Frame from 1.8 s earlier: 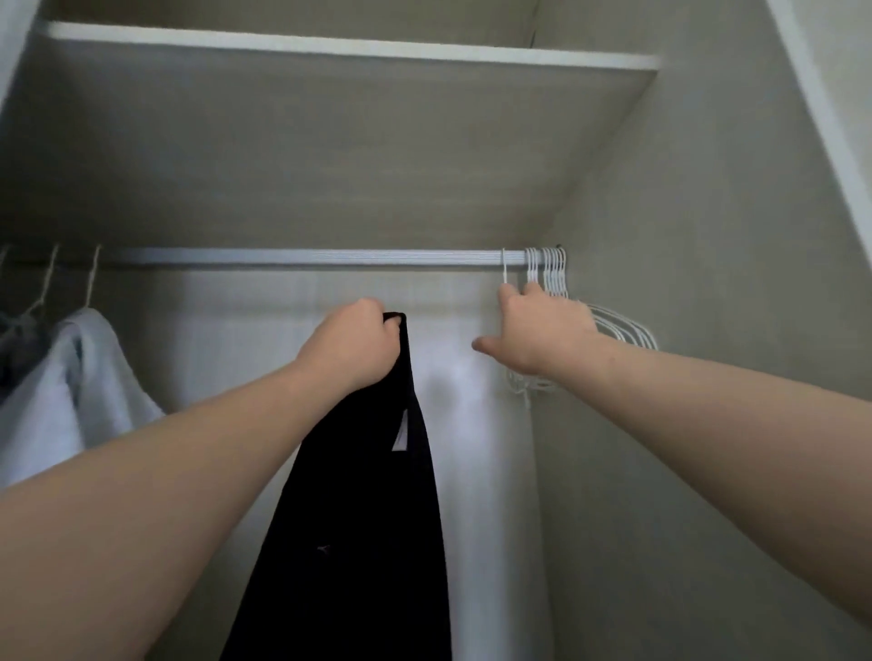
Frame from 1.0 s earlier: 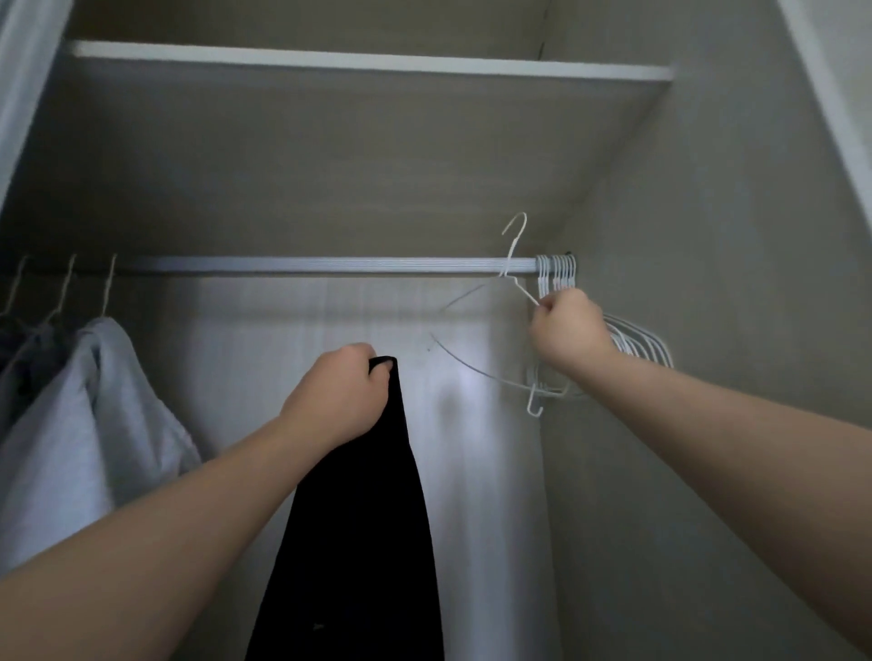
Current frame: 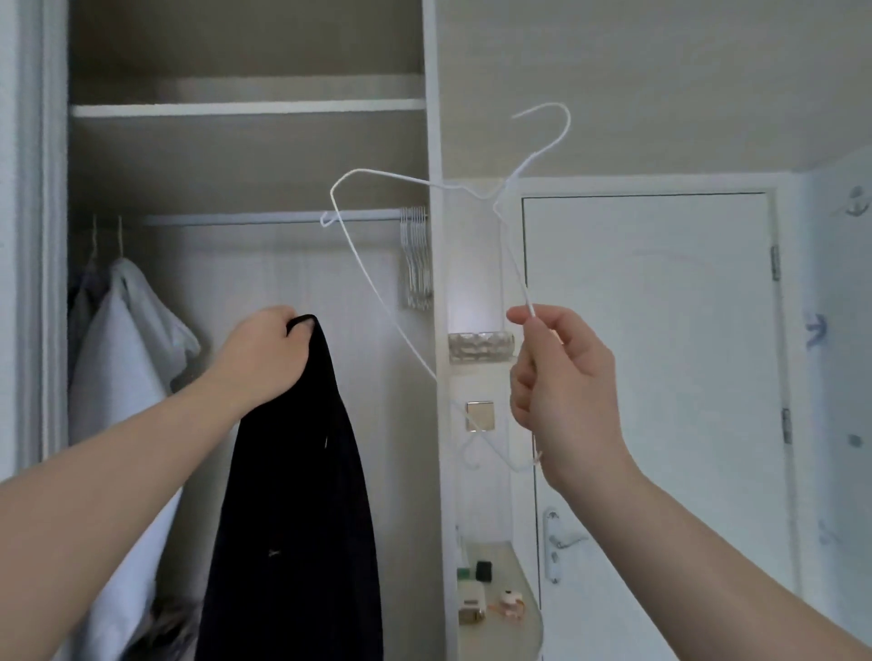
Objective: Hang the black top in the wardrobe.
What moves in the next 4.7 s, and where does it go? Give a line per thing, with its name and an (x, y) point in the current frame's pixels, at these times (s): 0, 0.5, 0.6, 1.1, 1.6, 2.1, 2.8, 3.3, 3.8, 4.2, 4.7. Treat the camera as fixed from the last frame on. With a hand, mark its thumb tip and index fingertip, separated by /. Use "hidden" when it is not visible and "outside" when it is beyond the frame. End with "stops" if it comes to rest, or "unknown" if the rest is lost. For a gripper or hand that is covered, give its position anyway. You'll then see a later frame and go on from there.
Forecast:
black top: (293, 511) outside outside outside outside hidden hidden hidden hidden hidden hidden
white wire hanger: (443, 279) outside outside outside outside outside outside outside outside outside outside
left hand: (307, 316)/(293, 348) (371, 488)/(347, 546) (384, 527)/(362, 585) outside outside outside outside outside outside outside outside
right hand: (533, 327)/(511, 323) (713, 529)/(675, 548) (755, 597)/(710, 617) outside outside outside outside outside outside outside outside

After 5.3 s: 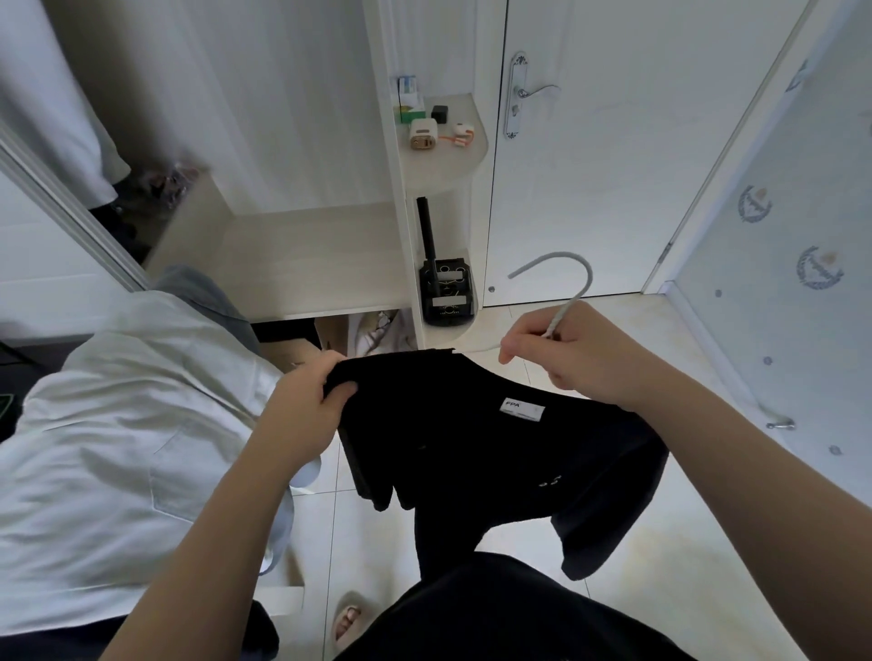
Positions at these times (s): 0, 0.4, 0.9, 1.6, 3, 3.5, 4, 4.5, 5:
black top: (477, 450) (457, 447) (445, 448) (447, 430) (409, 328) (324, 111) outside outside outside
white wire hanger: (525, 365) (516, 370) (482, 382) (436, 320) (356, 110) outside outside outside outside
left hand: (349, 382)/(355, 378) (318, 364)/(334, 356) (289, 355)/(306, 344) (340, 334)/(347, 329) (251, 159)/(268, 153) outside outside outside outside
right hand: (507, 340)/(506, 364) (512, 364)/(505, 385) (478, 363)/(473, 387) (533, 371)/(535, 375) (504, 178)/(503, 201) outside outside outside outside

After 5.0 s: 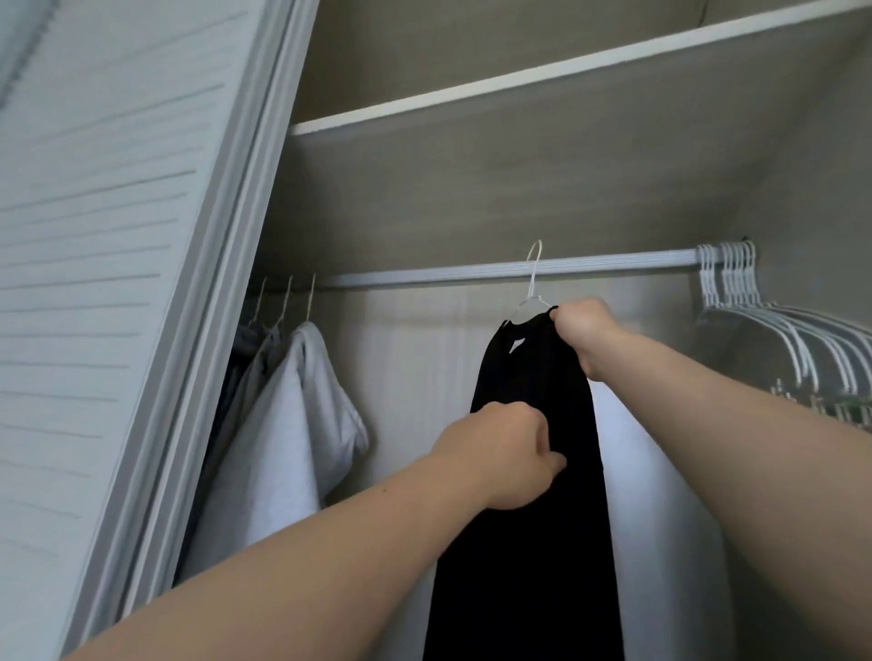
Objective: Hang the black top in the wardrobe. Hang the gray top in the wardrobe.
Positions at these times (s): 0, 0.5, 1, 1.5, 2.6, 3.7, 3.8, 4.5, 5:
black top: (531, 525) (519, 537) (495, 540) (360, 525) (316, 555) hidden hidden hidden hidden
white wire hanger: (531, 303) (510, 323) (507, 329) (384, 331) (329, 336) hidden hidden hidden hidden
left hand: (561, 455)/(534, 459) (566, 493)/(510, 469) (471, 489)/(465, 479) (317, 466)/(313, 463) (232, 511)/(233, 456) unknown
right hand: (557, 326)/(550, 323) (507, 349)/(508, 351) (494, 366)/(504, 376) (375, 372)/(375, 374) (305, 409)/(316, 359) unknown

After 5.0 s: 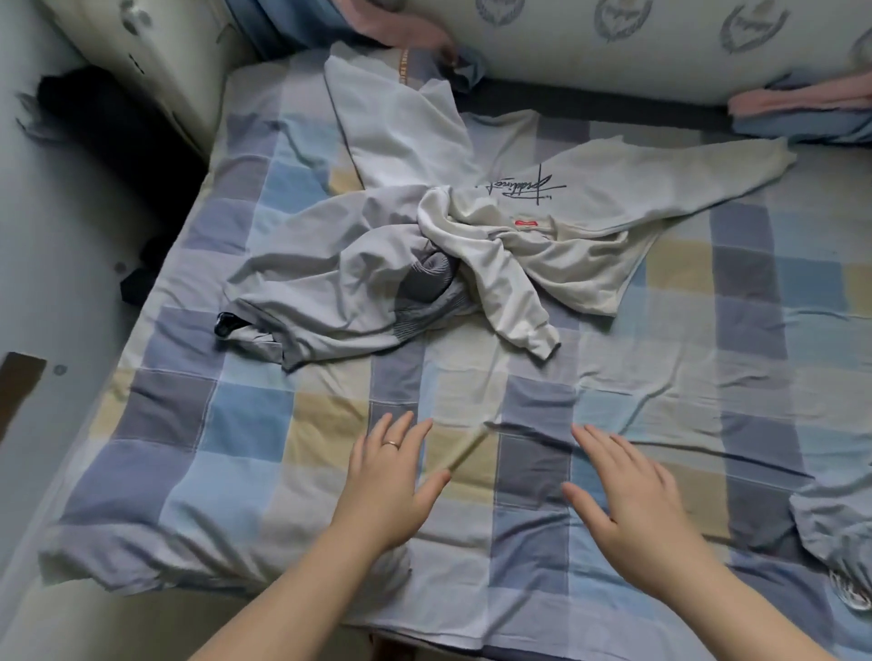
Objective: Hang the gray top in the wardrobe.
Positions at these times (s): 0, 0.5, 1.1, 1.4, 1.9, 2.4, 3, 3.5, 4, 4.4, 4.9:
gray zip jacket: (347, 279) (347, 279) (333, 312) (345, 324) (391, 379) (397, 405) (476, 469) outside outside outside outside
left hand: (446, 466)/(428, 414) (352, 363)/(352, 321) (350, 401)/(334, 407) (343, 367)/(337, 359) (383, 384)/(382, 369) (421, 523)/(426, 518) (513, 471)/(480, 483) outside outside outside unknown
right hand: (566, 479)/(575, 418) (411, 374)/(416, 338) (393, 359)/(370, 333) (404, 404)/(395, 402) (420, 524)/(424, 525) (446, 396)/(455, 410) (574, 568)/(539, 539) outside outside outside outside

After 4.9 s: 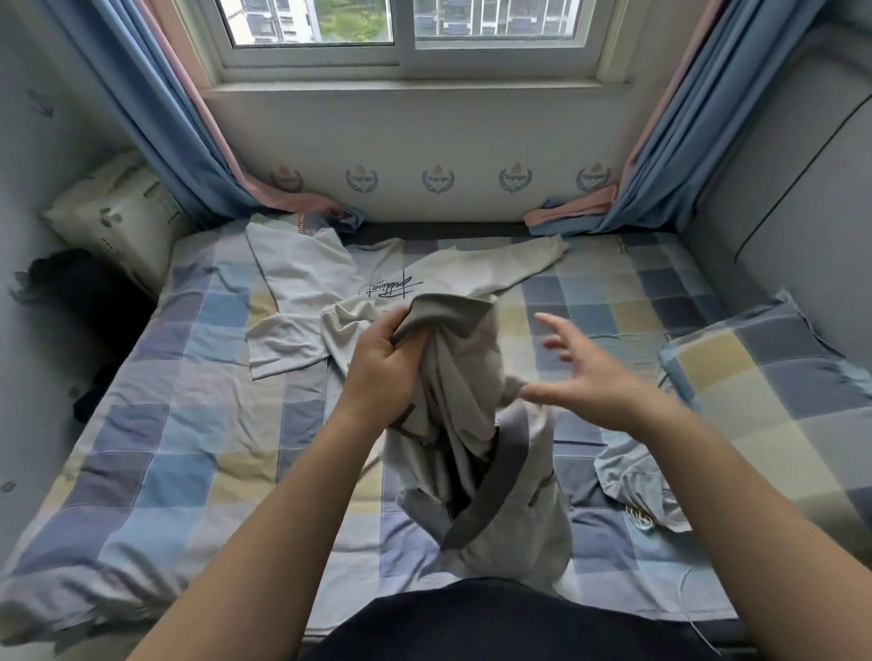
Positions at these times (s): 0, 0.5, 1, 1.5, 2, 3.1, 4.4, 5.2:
gray zip jacket: (477, 443) (470, 427) (504, 402) (453, 403) (492, 402) (453, 423) (457, 446) (478, 452)
left hand: (427, 320)/(443, 324) (445, 334)/(446, 349) (446, 337)/(461, 347) (438, 249)/(458, 260) (472, 343)/(453, 318) (416, 336)/(411, 342) (434, 321)/(449, 317) (420, 365)/(433, 368)
right hand: (514, 393)/(530, 315) (501, 342)/(499, 357) (531, 277)/(535, 263) (448, 415)/(453, 403) (513, 295)/(510, 321) (549, 347)/(540, 355) (474, 398)/(488, 416) (523, 431)/(535, 442)

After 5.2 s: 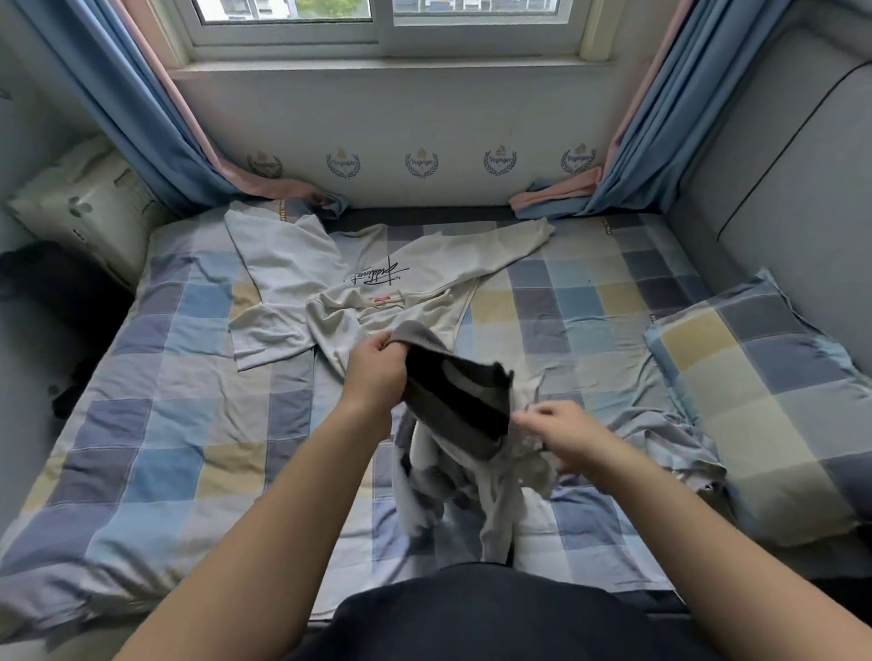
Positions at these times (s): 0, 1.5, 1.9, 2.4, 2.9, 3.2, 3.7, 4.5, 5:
gray zip jacket: (463, 436) outside hidden hidden hidden hidden hidden hidden hidden
left hand: (402, 351)/(416, 353) outside unknown

